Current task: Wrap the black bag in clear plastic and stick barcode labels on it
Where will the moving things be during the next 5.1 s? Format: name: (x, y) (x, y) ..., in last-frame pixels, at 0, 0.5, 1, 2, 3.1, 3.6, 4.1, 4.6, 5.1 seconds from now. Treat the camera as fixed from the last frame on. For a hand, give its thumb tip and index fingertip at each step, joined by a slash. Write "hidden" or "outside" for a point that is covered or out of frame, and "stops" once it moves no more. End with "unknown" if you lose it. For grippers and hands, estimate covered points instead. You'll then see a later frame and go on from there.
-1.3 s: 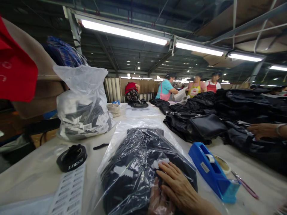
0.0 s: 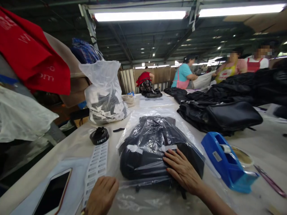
left hand: (112, 182)/(119, 181) (97, 189)/(108, 185) (98, 191)/(115, 185) (117, 210)/(127, 198) (119, 191)/(123, 186) (125, 192)/(129, 197) (131, 203)/(133, 208) (132, 200)/(134, 206) (143, 200)/(142, 200)
right hand: (168, 168)/(162, 158) (177, 175)/(170, 161) (223, 201)/(202, 190) outside/(190, 208) (189, 209)/(181, 193) (196, 207)/(184, 199) outside/(193, 207) (177, 200)/(170, 179) (177, 205)/(170, 180)

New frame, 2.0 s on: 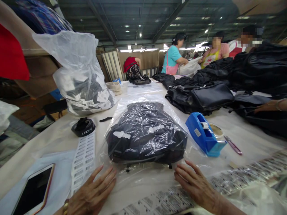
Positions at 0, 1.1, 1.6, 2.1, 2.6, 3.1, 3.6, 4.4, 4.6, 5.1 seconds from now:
left hand: (108, 193)/(117, 182) (109, 177)/(113, 172) (115, 176)/(119, 180) (121, 185)/(124, 188) (122, 182)/(125, 186) (133, 180)/(132, 180) (126, 179)/(129, 183) (124, 176)/(127, 180) (124, 177)/(128, 180) (121, 177)/(127, 182)
right hand: (184, 181)/(174, 177) (173, 179)/(167, 168) (179, 176)/(170, 172) (180, 184)/(176, 177) (164, 173)/(158, 158) (164, 177)/(157, 159) (166, 188)/(159, 162) (184, 171)/(177, 169) (185, 170)/(178, 169) (185, 171)/(179, 171)

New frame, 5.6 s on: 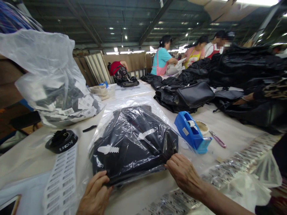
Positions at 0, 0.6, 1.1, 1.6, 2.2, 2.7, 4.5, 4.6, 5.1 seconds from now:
left hand: (108, 188)/(110, 193) (118, 181)/(129, 168) (146, 171)/(146, 177) (148, 167)/(146, 171) (143, 168)/(158, 165) (139, 169)/(156, 162) (138, 168)/(156, 163) (137, 169)/(157, 163) (141, 171)/(157, 164)
right hand: (168, 165)/(170, 172) (163, 159)/(166, 166) (163, 158)/(166, 165) (185, 161)/(183, 167) (174, 150)/(179, 154) (182, 149)/(189, 151) (211, 153)/(214, 162) (217, 157)/(218, 162) (165, 161)/(167, 161)

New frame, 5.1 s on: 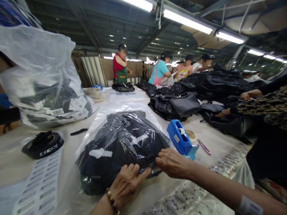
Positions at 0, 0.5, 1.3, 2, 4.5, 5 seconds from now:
left hand: (132, 177)/(150, 169) (129, 175)/(149, 168) (137, 176)/(148, 168) (83, 211)/(87, 214) unknown
right hand: (158, 166)/(160, 167) (154, 164)/(160, 155) (167, 183)/(150, 172) (164, 181)/(151, 172) (206, 157)/(202, 161) unknown

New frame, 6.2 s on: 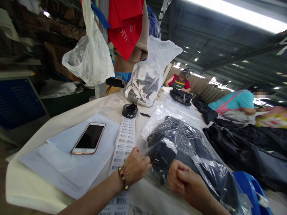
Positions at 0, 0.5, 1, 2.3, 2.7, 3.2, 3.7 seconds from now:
clear plastic bag with black backpack inside: (184, 155) (187, 158) (187, 158) (187, 162) (186, 160) stops
left hand: (151, 164)/(147, 165) (174, 187)/(177, 179) (179, 192)/(180, 187) (146, 167)/(150, 165) (151, 161)/(145, 164) (150, 159)/(146, 162) (148, 157)/(145, 162)
right hand: (179, 172)/(178, 178) (184, 179)/(180, 183) (186, 188)/(184, 192) (169, 207)/(169, 214) (166, 189)/(168, 198) (159, 162)/(162, 165) (154, 162)/(160, 161)

